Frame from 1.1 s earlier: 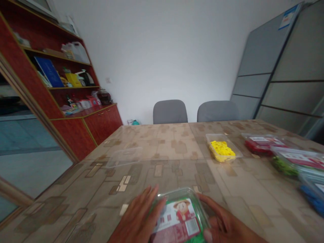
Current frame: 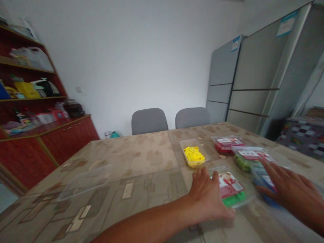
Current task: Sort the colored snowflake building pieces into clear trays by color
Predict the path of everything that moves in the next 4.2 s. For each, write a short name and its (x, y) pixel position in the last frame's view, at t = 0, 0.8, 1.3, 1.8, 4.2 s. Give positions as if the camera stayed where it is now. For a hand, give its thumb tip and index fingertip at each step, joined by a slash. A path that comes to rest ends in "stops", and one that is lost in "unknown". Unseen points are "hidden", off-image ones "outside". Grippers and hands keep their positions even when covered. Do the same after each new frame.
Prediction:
clear tray for green pieces: (229, 192) (259, 197) (256, 195) stops
clear lid with red and white label: (228, 185) (256, 189) (253, 189) stops
pile of green snowflake pieces: (233, 199) (264, 206) (260, 204) stops
clear tray of yellow pieces: (193, 155) (193, 155) (193, 154) (193, 153) (144, 237)
plain clear lid: (84, 184) (84, 184) (84, 184) (84, 184) (91, 195)
lidded tray of blue pieces: (273, 186) (283, 186) (290, 186) (290, 186) hidden
left hand: (238, 219)/(216, 172) (262, 209)/(244, 176) (187, 147)/(187, 142) (189, 145)/(188, 142) (85, 194)/(93, 172)

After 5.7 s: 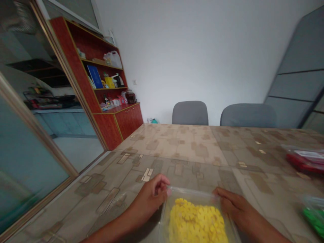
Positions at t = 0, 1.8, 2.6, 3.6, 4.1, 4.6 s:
clear tray for green pieces: (316, 217) (316, 217) (316, 217) outside outside (286, 234)
clear lid with red and white label: (318, 207) (318, 207) (318, 207) outside outside (299, 232)
pile of green snowflake pieces: (315, 220) (315, 220) (315, 220) outside outside (274, 241)
clear tray of yellow pieces: (197, 221) (195, 216) (280, 175) stops
plain clear lid: (196, 215) (196, 209) (284, 169) (281, 167) stops
left hand: (171, 190)/(170, 188) (184, 234)/(191, 201) (294, 183)/(280, 164) outside outside outside/(278, 212)

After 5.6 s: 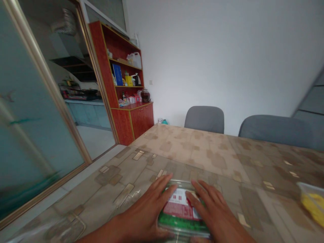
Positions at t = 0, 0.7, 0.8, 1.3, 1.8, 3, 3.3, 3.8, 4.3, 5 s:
clear tray for green pieces: (182, 211) (183, 212) (183, 212) (183, 211) (192, 218) (195, 229) (194, 226) (193, 223) (192, 224) (186, 224)
clear lid with red and white label: (182, 204) (183, 205) (183, 205) (183, 204) (192, 211) (195, 223) (194, 221) (193, 220) (192, 221) (188, 221)
pile of green snowflake pieces: (181, 222) (182, 223) (182, 223) (182, 222) (187, 230) (187, 242) (184, 239) (173, 232) (167, 229) (166, 228)
left hand: outside/(177, 187) (169, 239)/(176, 183) (171, 240)/(176, 183) outside/(175, 180) (171, 240)/(172, 179) (173, 191)/(171, 192) (172, 191)/(170, 192) (171, 193)/(169, 192) (171, 184)/(165, 192) (170, 190)/(163, 190)
right hand: (194, 237)/(187, 195) (193, 239)/(187, 202) (194, 239)/(188, 203) (195, 231)/(193, 218) (198, 225)/(195, 213) (186, 191)/(184, 194) (185, 191)/(183, 194) (177, 189)/(177, 191) (170, 193)/(175, 196) (171, 188)/(169, 190)

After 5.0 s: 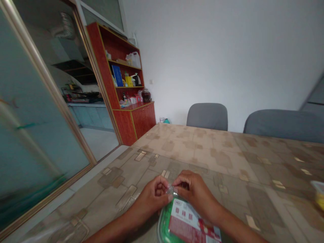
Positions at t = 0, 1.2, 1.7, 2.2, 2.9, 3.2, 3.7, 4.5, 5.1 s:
clear tray for green pieces: (191, 226) (193, 231) (196, 233) (198, 234) (199, 240) (197, 235) (193, 226) (148, 157) (180, 179)
clear lid with red and white label: (193, 223) (197, 228) (199, 229) (201, 231) (204, 234) (209, 227) (218, 208) (164, 195) (163, 218)
pile of green snowflake pieces: (171, 231) (171, 227) (173, 229) (174, 230) (178, 234) (182, 232) (190, 228) (148, 158) (180, 181)
left hand: (173, 192)/(166, 191) (175, 197)/(174, 205) (178, 201)/(174, 213) (180, 204)/(176, 214) (180, 220)/(177, 225) unknown
right hand: (174, 189)/(172, 192) (177, 200)/(175, 200) (175, 201)/(178, 204) (177, 199)/(180, 204) (178, 207)/(184, 211) (182, 191)/(185, 196) (211, 166)/(203, 158) (184, 169)/(186, 165) (196, 164)/(190, 178)

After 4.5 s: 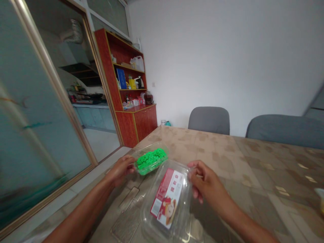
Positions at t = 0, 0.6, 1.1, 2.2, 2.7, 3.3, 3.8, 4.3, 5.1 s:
clear tray for green pieces: (150, 160) (183, 183) (199, 160) (203, 165) (181, 145) (172, 140) stops
clear lid with red and white label: (168, 198) (166, 221) (162, 206) (126, 191) stops
pile of green snowflake pieces: (151, 161) (183, 184) (199, 160) (174, 181) stops
clear tray of yellow pieces: (321, 202) (321, 202) (321, 202) (321, 202) (321, 202) (321, 202) (321, 202) (321, 202) outside
left hand: (141, 161)/(135, 162) (166, 168)/(159, 174) (163, 242)/(173, 216) (152, 181)/(155, 164) (171, 144)/(170, 141) (161, 137)/(160, 134) (129, 185)/(133, 173) (217, 194)/(222, 193) outside/(323, 199)
right hand: (187, 173)/(189, 169) (199, 168)/(192, 182) (205, 157)/(206, 149) (221, 161)/(216, 157) (219, 183)/(210, 178) (202, 189)/(194, 185) (248, 220)/(240, 220) (302, 208)/(292, 211) outside

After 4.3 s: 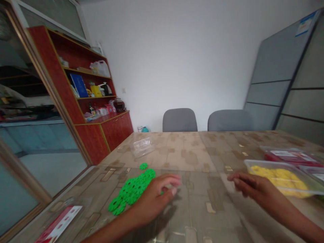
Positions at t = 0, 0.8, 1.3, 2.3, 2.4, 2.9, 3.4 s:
clear tray of yellow pieces: (278, 180) (275, 180) (221, 215) outside outside (173, 241) outside
plain clear lid: (280, 174) (277, 174) (223, 208) (172, 236) (172, 236) (170, 234) (167, 238)
left hand: (176, 189)/(182, 187) (259, 177)/(249, 167) (194, 207)/(195, 184) (161, 227)/(159, 223) (161, 226)/(158, 222) (159, 224)/(156, 217) (152, 239)/(149, 232)
right hand: (232, 179)/(229, 183) (292, 171)/(285, 172) (233, 184)/(234, 194) (179, 218)/(180, 230) (179, 220)/(180, 229) (176, 216)/(177, 225) (180, 225)/(181, 226)

